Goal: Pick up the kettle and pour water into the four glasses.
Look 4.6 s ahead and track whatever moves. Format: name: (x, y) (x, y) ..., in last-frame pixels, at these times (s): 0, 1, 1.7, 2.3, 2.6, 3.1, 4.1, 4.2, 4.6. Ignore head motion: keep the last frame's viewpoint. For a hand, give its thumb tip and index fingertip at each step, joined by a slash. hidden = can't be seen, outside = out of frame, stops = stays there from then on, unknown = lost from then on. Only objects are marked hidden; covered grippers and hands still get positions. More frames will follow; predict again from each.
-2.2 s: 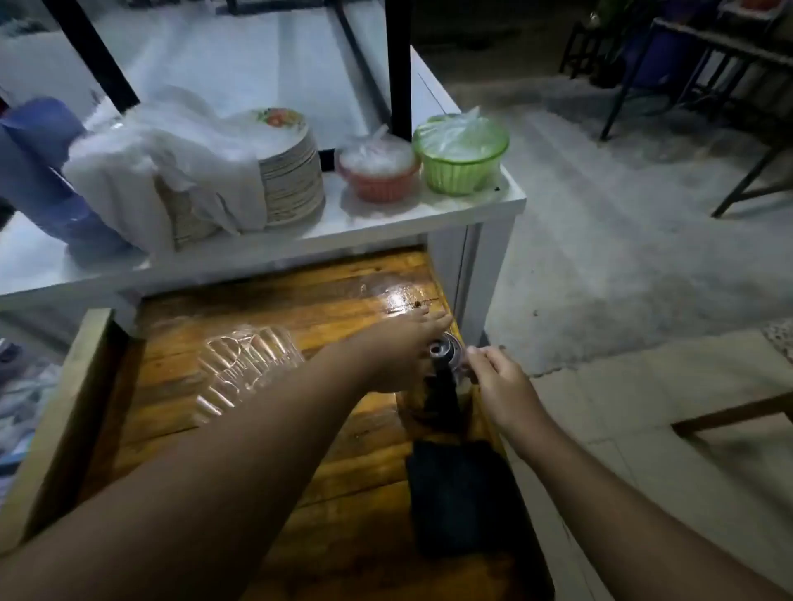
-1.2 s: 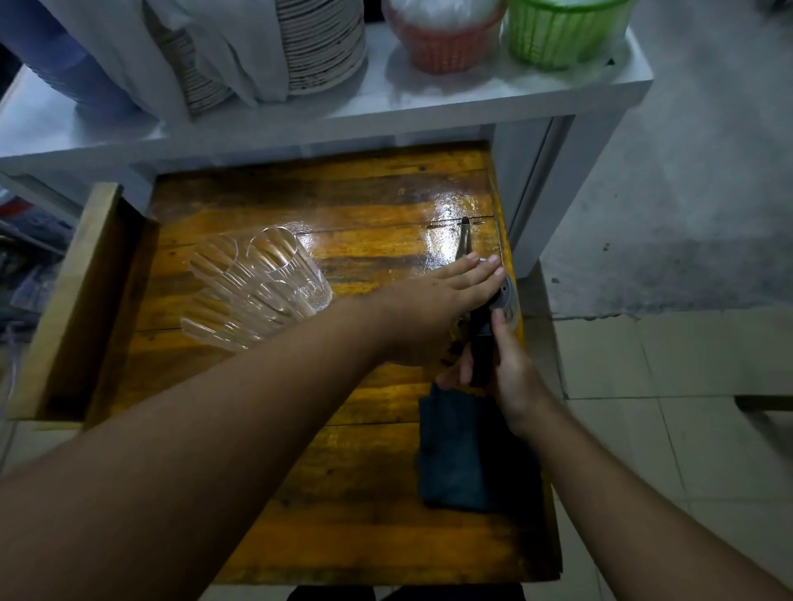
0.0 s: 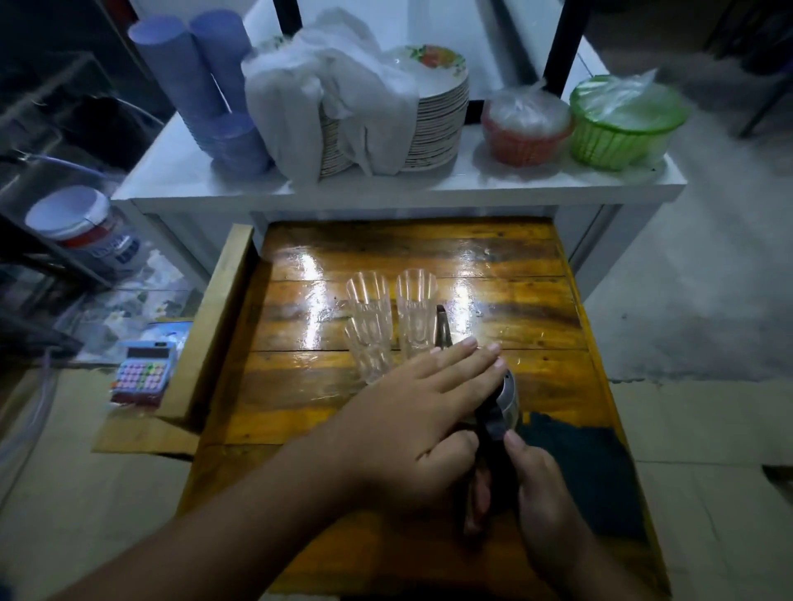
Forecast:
steel kettle with black handle: (493, 427) (330, 443) (324, 452) (320, 455) (322, 454) (320, 457) (309, 457) (311, 457) (334, 448)
left hand: (475, 428)/(511, 351) (333, 413)/(380, 354) (334, 409)/(380, 351) (334, 404)/(376, 344) (333, 407)/(375, 345) (335, 410)/(374, 344) (331, 412)/(371, 337) (331, 412)/(371, 338) (338, 422)/(374, 348)
right hand: (504, 431)/(471, 509) (371, 409)/(340, 504) (355, 409)/(330, 500) (352, 403)/(327, 500) (351, 403)/(329, 499) (348, 402)/(325, 507) (337, 408)/(314, 526) (339, 409)/(315, 526) (363, 403)/(335, 517)

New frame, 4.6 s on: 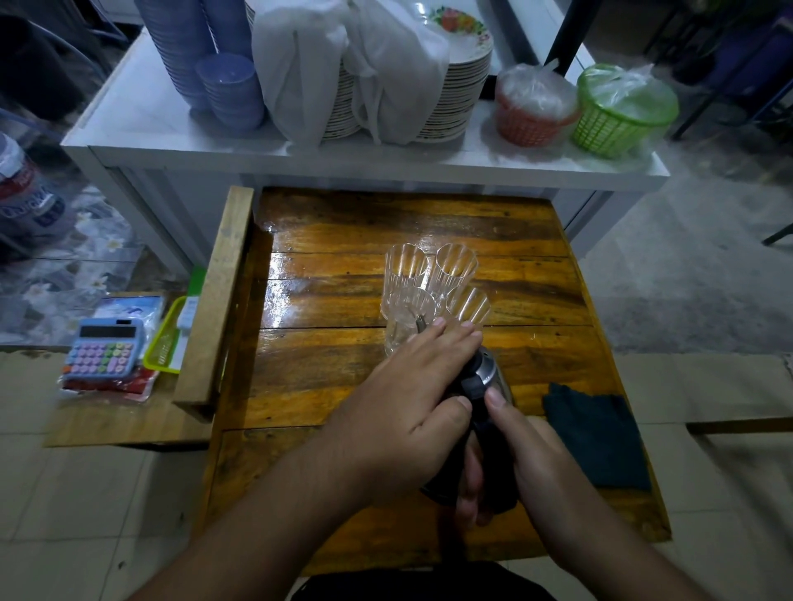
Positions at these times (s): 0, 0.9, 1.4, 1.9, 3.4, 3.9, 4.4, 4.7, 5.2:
steel kettle with black handle: (473, 424) (506, 396) (459, 357) (456, 343) (466, 334) (466, 331) (468, 333) (468, 334) (472, 340)
left hand: (464, 398)/(483, 322) (499, 394)/(521, 300) (470, 267)/(490, 250) (470, 181)/(473, 248) (483, 170)/(470, 239) (482, 167)/(471, 236) (483, 168)/(473, 239) (484, 170)/(474, 238) (497, 169)/(487, 239)
right hand: (484, 378)/(464, 493) (512, 376)/(482, 462) (499, 297)/(472, 384) (488, 263)/(468, 353) (484, 238)/(481, 323) (484, 236)/(480, 321) (487, 239)/(482, 322) (488, 241)/(484, 323) (509, 260)/(501, 354)

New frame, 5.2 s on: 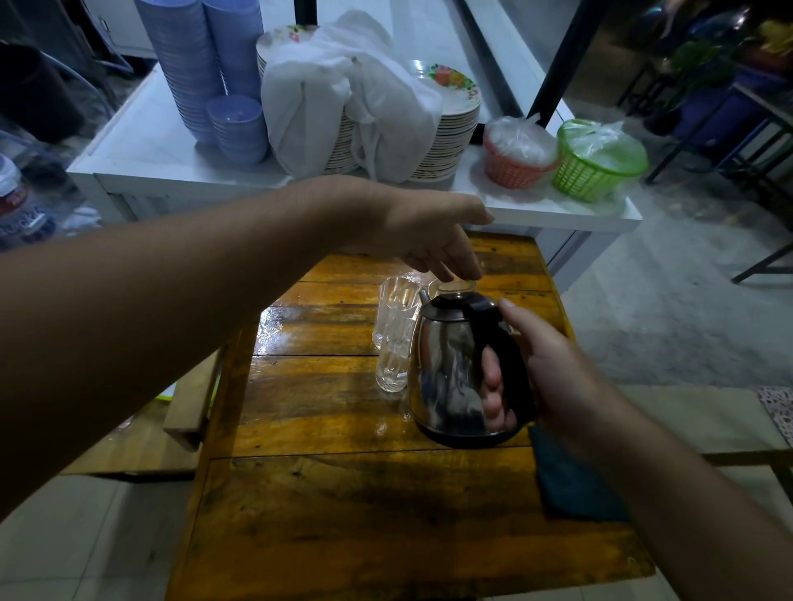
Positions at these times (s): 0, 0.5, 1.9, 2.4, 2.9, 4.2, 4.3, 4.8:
steel kettle with black handle: (463, 372) (464, 374) (544, 432) (544, 430) (540, 425) (545, 424) (545, 424) (532, 431)
left hand: (486, 217)/(477, 277) (515, 228)/(502, 288) unknown
right hand: (497, 299)/(490, 386) (526, 339)/(497, 418) (559, 351)/(558, 437) (552, 342)/(558, 425) (552, 334)/(556, 414) (559, 331)/(563, 411) (560, 331)/(566, 411) (558, 366)/(552, 449)

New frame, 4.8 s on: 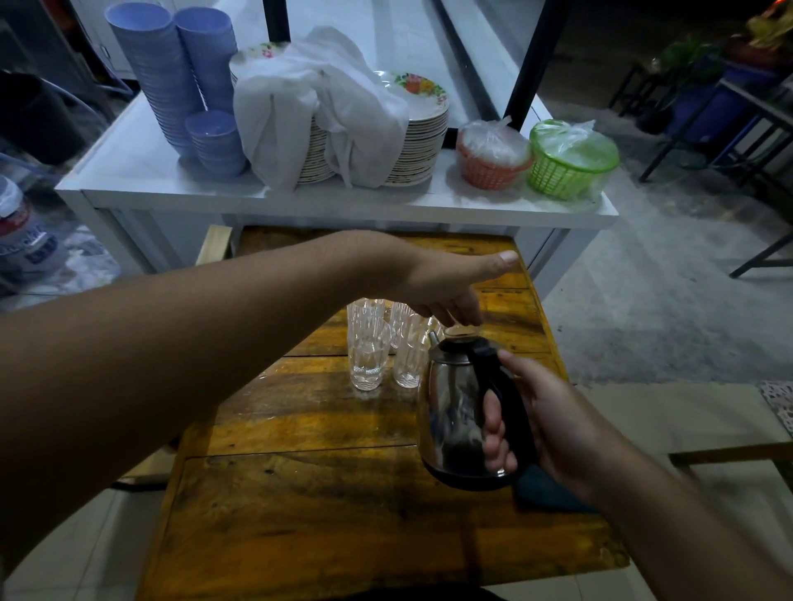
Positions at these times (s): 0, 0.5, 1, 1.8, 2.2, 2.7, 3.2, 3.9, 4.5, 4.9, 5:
steel kettle with black handle: (468, 414) (471, 406) (471, 345) (462, 338) (462, 330) (464, 329) (463, 323) (465, 320) (469, 328) (478, 344) (483, 347)
left hand: (504, 254)/(474, 320) (519, 229)/(489, 299) (524, 182)/(491, 261) (476, 195)/(461, 266) (467, 184)/(456, 255) (469, 186)/(456, 255) (468, 180)/(454, 252) (472, 182)/(453, 248) (476, 185)/(461, 257) (488, 179)/(475, 261) (497, 181)/(482, 264)
right hand: (496, 352)/(484, 429) (524, 371)/(499, 450) (518, 289)/(505, 358) (472, 255)/(473, 302) (465, 249)/(465, 288) (460, 247)/(459, 285) (456, 241)/(454, 279) (458, 239)/(455, 276) (467, 249)/(466, 289) (495, 273)/(497, 337) (507, 282)/(510, 351)

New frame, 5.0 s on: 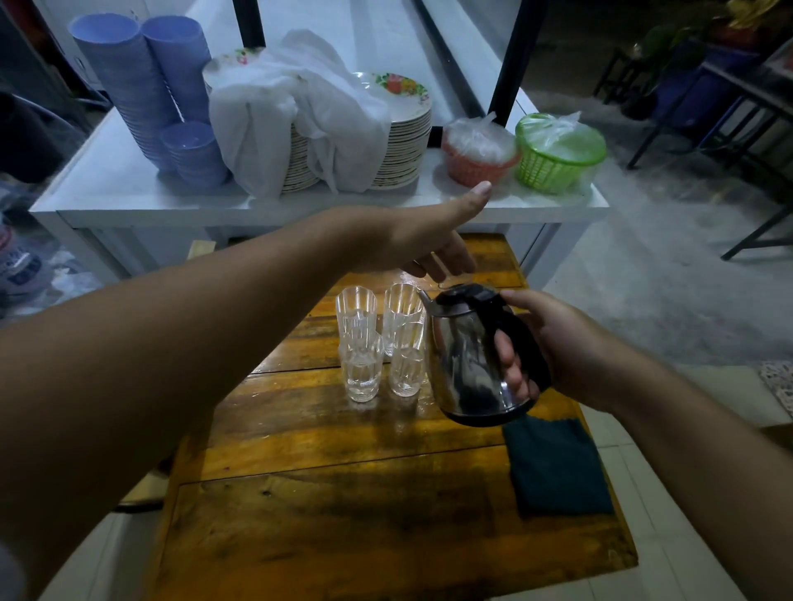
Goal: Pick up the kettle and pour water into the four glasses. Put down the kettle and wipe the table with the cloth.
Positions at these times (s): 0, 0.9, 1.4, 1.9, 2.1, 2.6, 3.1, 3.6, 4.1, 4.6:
steel kettle with black handle: (478, 356) (537, 367) (546, 365) (538, 357) stops
dark teal cloth: (558, 466) (558, 466) (558, 466) (558, 466) (549, 462) (477, 455) (474, 450) (446, 465) (400, 468) (442, 459)
left hand: (482, 188)/(472, 271) (607, 337)/(578, 317) (600, 358)/(581, 325) (579, 363)/(563, 332) (466, 454)/(443, 414) (402, 483)/(369, 441) (389, 481)/(354, 431) (366, 474)/(331, 421) (335, 473)/(307, 425) (377, 472)/(358, 428)
right hand: (498, 290)/(505, 364) (580, 343)/(545, 387) (570, 360)/(536, 391) (582, 403)/(575, 414) (527, 465)/(524, 430) (442, 460)/(447, 419) (433, 444)/(451, 409) (409, 470)/(420, 429) (370, 490)/(367, 445) (408, 474)/(411, 429)

